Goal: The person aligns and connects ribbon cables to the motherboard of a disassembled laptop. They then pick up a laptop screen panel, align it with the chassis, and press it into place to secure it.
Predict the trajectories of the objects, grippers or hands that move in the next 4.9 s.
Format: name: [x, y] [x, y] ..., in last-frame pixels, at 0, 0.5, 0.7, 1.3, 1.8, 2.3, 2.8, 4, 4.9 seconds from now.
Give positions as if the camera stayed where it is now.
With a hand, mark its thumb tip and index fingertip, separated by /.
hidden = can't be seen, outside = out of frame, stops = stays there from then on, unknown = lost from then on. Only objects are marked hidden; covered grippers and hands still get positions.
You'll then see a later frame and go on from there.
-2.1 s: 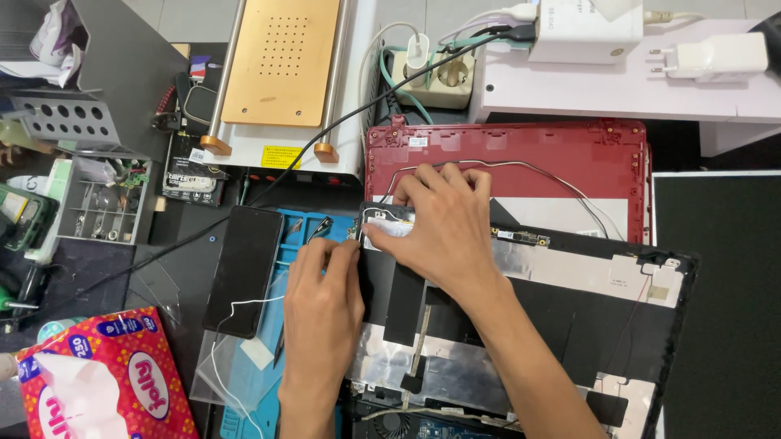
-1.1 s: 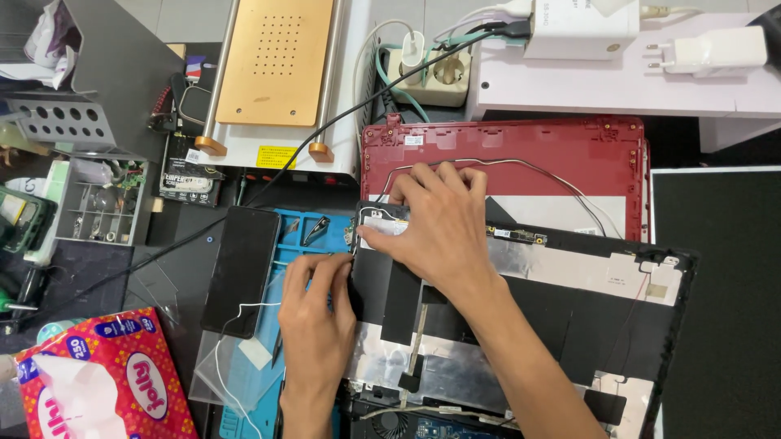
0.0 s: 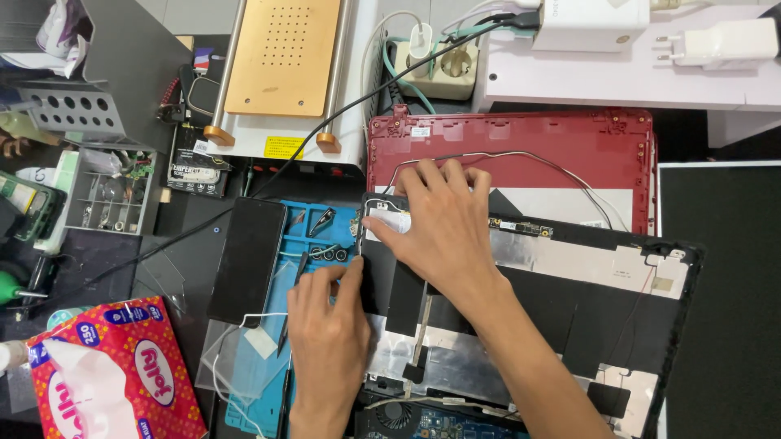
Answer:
thin white antenna cable: [244, 321] [248, 314] [252, 315] [258, 311] [263, 313] [269, 338] [269, 339] [284, 358] [320, 337]
left hand: [353, 294]/[357, 261] [343, 287]/[345, 266] [346, 296]/[350, 267] [339, 284]/[344, 265] [346, 281]/[350, 261] [353, 301]/[351, 288] [337, 313]/[346, 290] [356, 312]/[352, 298] [340, 312]/[339, 301]
right hand: [366, 223]/[402, 194] [365, 226]/[400, 196] [365, 226]/[400, 196] [369, 231]/[399, 196] [365, 264]/[393, 187] [364, 265]/[392, 186] [362, 266]/[390, 186] [368, 258]/[383, 181] [362, 299]/[366, 239]

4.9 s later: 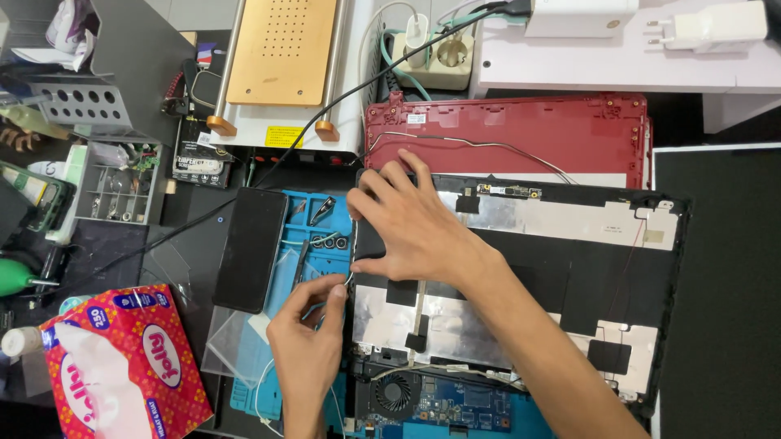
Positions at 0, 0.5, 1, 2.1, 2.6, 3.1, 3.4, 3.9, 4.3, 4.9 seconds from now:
thin white antenna cable: [320, 312] [290, 338] [295, 344] [335, 324] [341, 325] [341, 324] [341, 326] [342, 333] [337, 341] [336, 348]
left hand: [339, 289]/[338, 279] [341, 298]/[342, 285] [345, 311]/[344, 298] [335, 327]/[333, 316] [333, 332]/[333, 321] [335, 333]/[335, 320] [334, 332]/[336, 320] [336, 342]/[336, 327] [339, 345]/[328, 341] [331, 355]/[319, 350]
right hand: [359, 276]/[362, 217] [358, 275]/[362, 217] [355, 274]/[362, 218] [354, 273]/[361, 219] [354, 273]/[361, 217] [356, 272]/[356, 213] [354, 299]/[359, 220] [353, 302]/[358, 219] [351, 309]/[358, 221] [347, 332]/[359, 224]

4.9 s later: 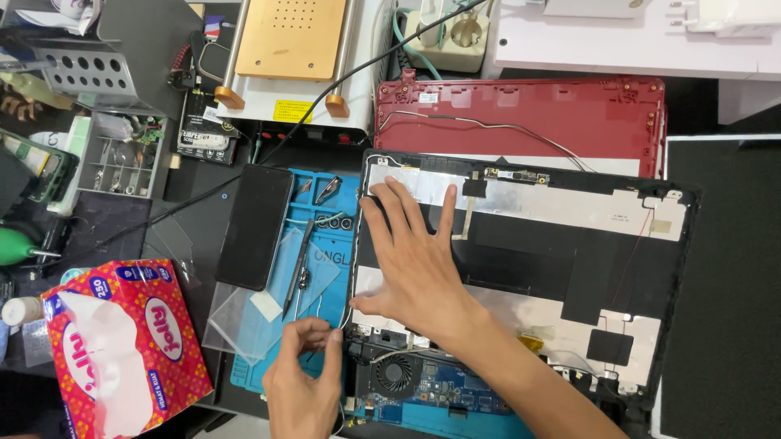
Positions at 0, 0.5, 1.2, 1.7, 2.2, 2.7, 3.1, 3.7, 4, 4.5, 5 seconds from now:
left hand: [336, 334]/[324, 329] [336, 343]/[335, 331] [332, 341]/[334, 327] [332, 345]/[332, 333] [334, 349]/[337, 334] [332, 357]/[337, 331] [327, 346]/[330, 332] [328, 349]/[333, 331] [327, 347]/[331, 334] [332, 361]/[337, 333] [333, 357]/[339, 333]

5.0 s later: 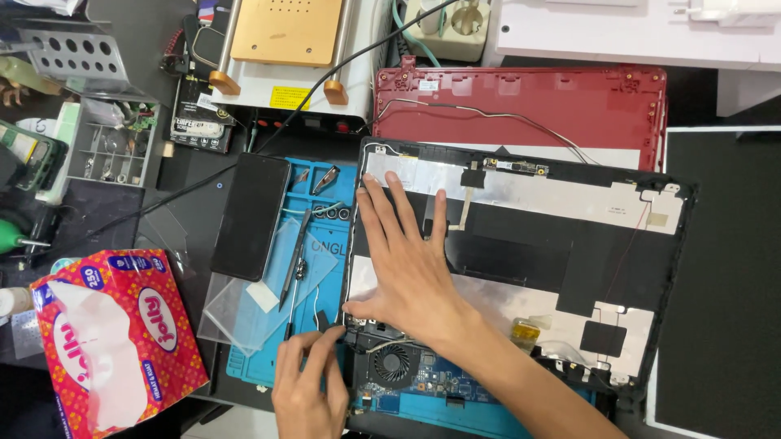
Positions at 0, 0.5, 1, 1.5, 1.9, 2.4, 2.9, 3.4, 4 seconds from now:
left hand: [330, 351]/[336, 327] [322, 348]/[333, 326] [326, 325]/[327, 314] [335, 331]/[333, 317] [330, 338]/[330, 327] [323, 342]/[323, 330] [329, 323]/[321, 303] [327, 328]/[334, 302] [334, 343]/[340, 310]
right hand: [348, 315]/[367, 193] [345, 322]/[367, 193] [351, 317]/[369, 191] [348, 314]/[369, 193] [347, 298]/[367, 193] [346, 288]/[367, 193] [345, 288]/[365, 193] [347, 285]/[367, 193] [346, 292]/[367, 192]

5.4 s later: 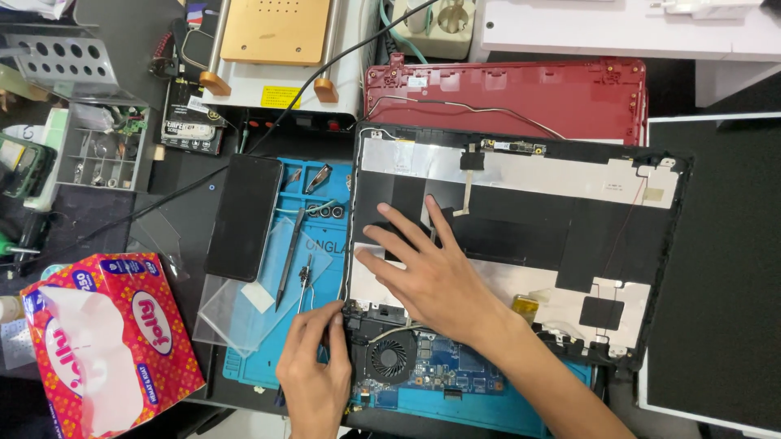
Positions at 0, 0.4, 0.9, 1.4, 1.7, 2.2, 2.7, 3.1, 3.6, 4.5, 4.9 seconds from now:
left hand: [335, 319]/[335, 303] [336, 319]/[336, 303] [337, 319]/[335, 303] [332, 325]/[334, 310] [333, 326]/[335, 308] [331, 327]/[326, 319] [341, 333]/[338, 321] [337, 331]/[339, 313] [330, 318]/[328, 311] [332, 327]/[328, 316] [330, 335]/[336, 313]
right hand: [387, 283]/[360, 255] [396, 299]/[353, 271] [394, 298]/[355, 287] [391, 305]/[355, 293] [397, 307]/[354, 298] [403, 303]/[354, 300] stops

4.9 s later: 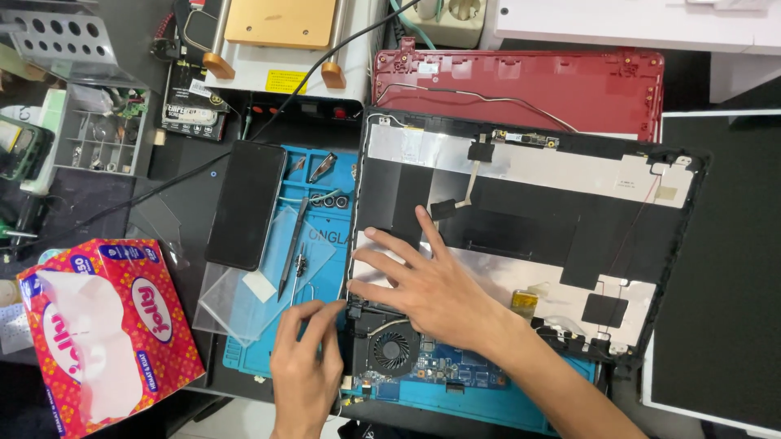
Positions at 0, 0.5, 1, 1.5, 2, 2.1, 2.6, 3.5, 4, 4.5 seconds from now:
thin white antenna cable: [342, 306] [330, 320] [357, 335] [354, 337] [355, 328] [343, 320] [334, 315] [339, 310] [349, 315] [340, 313]
left hand: [331, 323]/[337, 301] [304, 362]/[303, 347] [389, 425]/[386, 405] [381, 386]/[388, 369] [353, 330]/[350, 308] [350, 324]/[347, 306] [338, 313]/[338, 304] [345, 302]/[341, 298] [349, 315]/[348, 304] [341, 316]/[338, 309]

